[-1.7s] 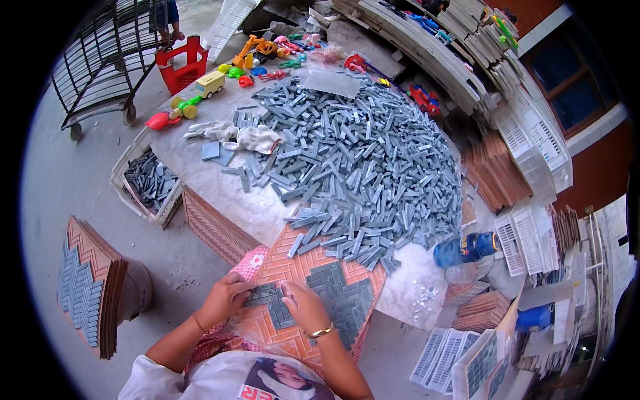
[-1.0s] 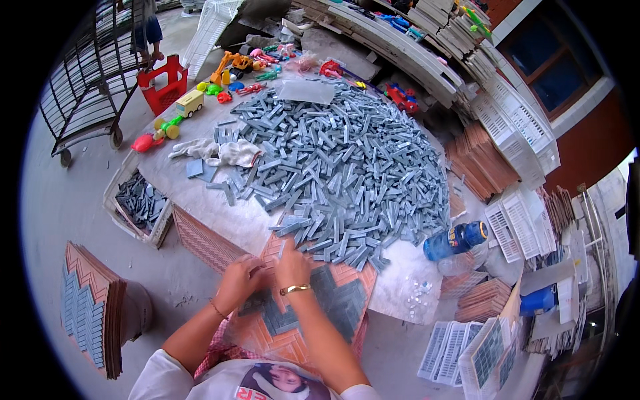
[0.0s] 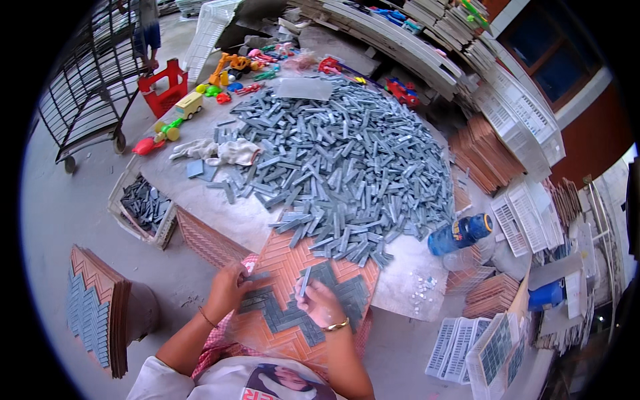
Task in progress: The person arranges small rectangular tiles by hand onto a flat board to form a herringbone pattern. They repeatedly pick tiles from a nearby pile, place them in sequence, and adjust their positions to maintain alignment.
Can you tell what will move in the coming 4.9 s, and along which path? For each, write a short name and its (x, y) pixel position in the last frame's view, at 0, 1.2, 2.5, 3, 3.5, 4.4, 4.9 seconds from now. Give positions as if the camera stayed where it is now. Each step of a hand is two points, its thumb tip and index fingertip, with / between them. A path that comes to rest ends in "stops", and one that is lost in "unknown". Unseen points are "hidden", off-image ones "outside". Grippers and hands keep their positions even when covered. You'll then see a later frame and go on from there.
small grey rectangular tile: (305, 282) (278, 290) hidden hidden hidden hidden hidden
small grey rectangular tile: hidden hidden (297, 247) (295, 278) (285, 286) stops
small grey rectangular tile: hidden hidden hidden hidden hidden (270, 229) (262, 239)
left hand: (250, 285)/(246, 276) (243, 287)/(244, 283) (267, 287)/(265, 278) (264, 271)/(260, 268) (262, 271)/(260, 269) (270, 233)/(269, 231) (268, 239)/(266, 237)
right hand: (307, 288)/(298, 283) (282, 296)/(279, 280) (291, 259)/(303, 250) (295, 288)/(288, 280) (289, 291)/(291, 281) (284, 287)/(287, 277) (281, 286)/(283, 274)

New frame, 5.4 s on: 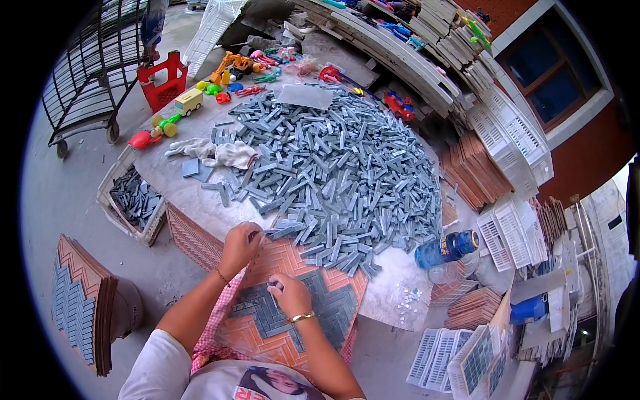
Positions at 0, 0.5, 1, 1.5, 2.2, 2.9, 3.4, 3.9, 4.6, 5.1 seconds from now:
small grey rectangular tile: (256, 235) (270, 230) (262, 266) (256, 281) hidden hidden hidden hidden hidden hidden
small grey rectangular tile: hidden hidden hidden hidden (295, 242) (279, 273) (277, 279) hidden hidden hidden
left hand: (260, 235)/(259, 232) (271, 239)/(270, 227) (260, 272)/(258, 262) (253, 284)/(256, 278) (256, 282)/(257, 279) (255, 281)/(257, 277) (256, 281)/(257, 277) (268, 239)/(270, 230) (254, 278)/(254, 268) (252, 278)/(253, 266)
right hand: (270, 290)/(274, 281) (275, 288)/(278, 275) (290, 303)/(294, 294) (290, 296)/(293, 288) (296, 248)/(299, 241) (280, 281)/(282, 266) (279, 284)/(279, 273) (283, 258)/(292, 254) (282, 281)/(284, 278) (281, 281)/(287, 274)

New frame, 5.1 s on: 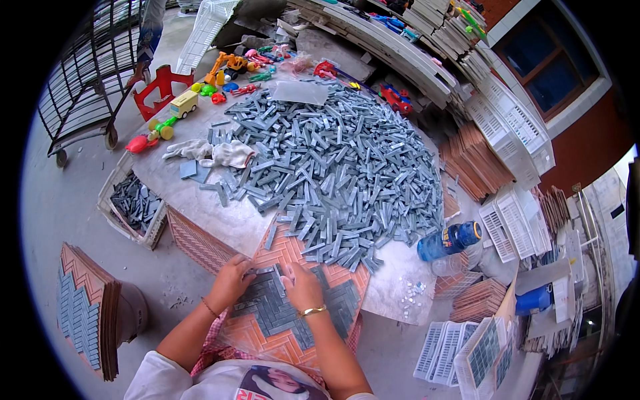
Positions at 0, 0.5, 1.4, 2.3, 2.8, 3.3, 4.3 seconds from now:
small grey rectangular tile: (271, 237) (271, 237) (271, 237) (264, 257) (259, 263) (263, 265) hidden
small grey rectangular tile: hidden hidden hidden (298, 252) (285, 264) (283, 266) hidden
left hand: (253, 277)/(254, 265) (251, 279)/(252, 270) (251, 275)/(253, 274) (259, 260)/(257, 255) (257, 265)/(259, 261) (255, 271)/(256, 264) (286, 298)/(293, 272)
right hand: (282, 278)/(288, 271) (280, 280)/(286, 271) (278, 266)/(278, 258) (297, 247)/(303, 246) (287, 267)/(291, 263) (285, 274)/(287, 267) (309, 273)/(307, 269)

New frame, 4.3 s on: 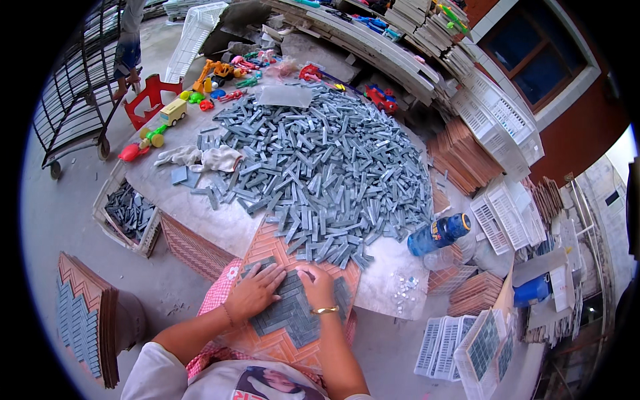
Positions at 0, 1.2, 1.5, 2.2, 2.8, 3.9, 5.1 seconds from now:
small grey rectangular tile: hidden hidden hidden hidden hidden (260, 243) (267, 256)
left hand: (278, 297)/(284, 271) (279, 322)/(281, 292) (280, 309)/(286, 281) (292, 198)/(301, 172) (301, 260)/(301, 248) (251, 247)/(251, 241) (255, 259)/(259, 256)
right hand: (300, 271)/(298, 268) (276, 311)/(290, 287) (292, 292)/(300, 269) (335, 201)/(350, 184) (311, 246)/(319, 237) (292, 265)/(292, 260) (297, 252)/(295, 241)

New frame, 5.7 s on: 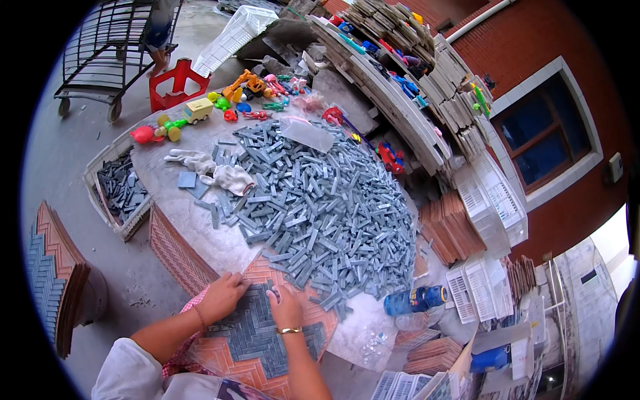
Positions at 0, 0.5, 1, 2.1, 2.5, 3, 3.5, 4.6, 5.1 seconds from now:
small grey rectangular tile: hidden hidden hidden hidden (300, 259) (262, 306) (266, 320) (239, 276) (248, 272)
left hand: (239, 293)/(247, 284) (237, 296)/(245, 286) (238, 293)/(246, 283) (247, 281)/(248, 280) (248, 286)/(252, 281) (256, 300)/(260, 293) (253, 320)/(257, 312) (239, 285)/(239, 278) (244, 274)/(245, 270)
right hand: (272, 293)/(276, 286) (274, 292)/(276, 284) (291, 292)/(295, 284) (290, 271)/(299, 269) (296, 266)/(304, 260) (277, 310)/(272, 303) (288, 326)/(280, 316) (277, 322)/(278, 314) (281, 309)/(283, 304)

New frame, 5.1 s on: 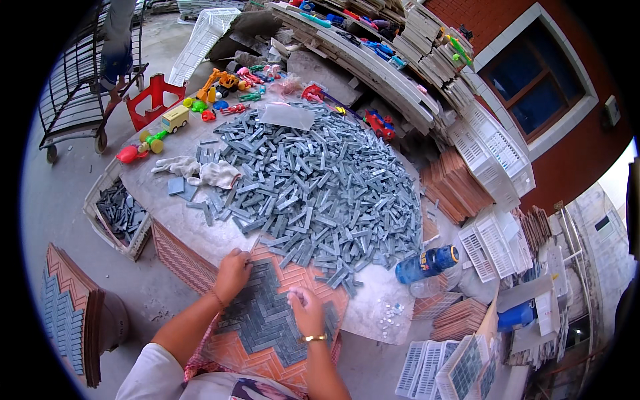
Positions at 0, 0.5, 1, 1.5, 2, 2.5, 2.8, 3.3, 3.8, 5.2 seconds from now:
right hand: (290, 294)/(291, 289) (285, 264)/(294, 261) (285, 274)/(286, 269) (285, 275)/(288, 275) (288, 258)/(292, 250) (290, 253)/(294, 249) (288, 260)/(284, 262) (288, 264)/(285, 264) (278, 266)/(282, 257) (273, 275)/(273, 267)

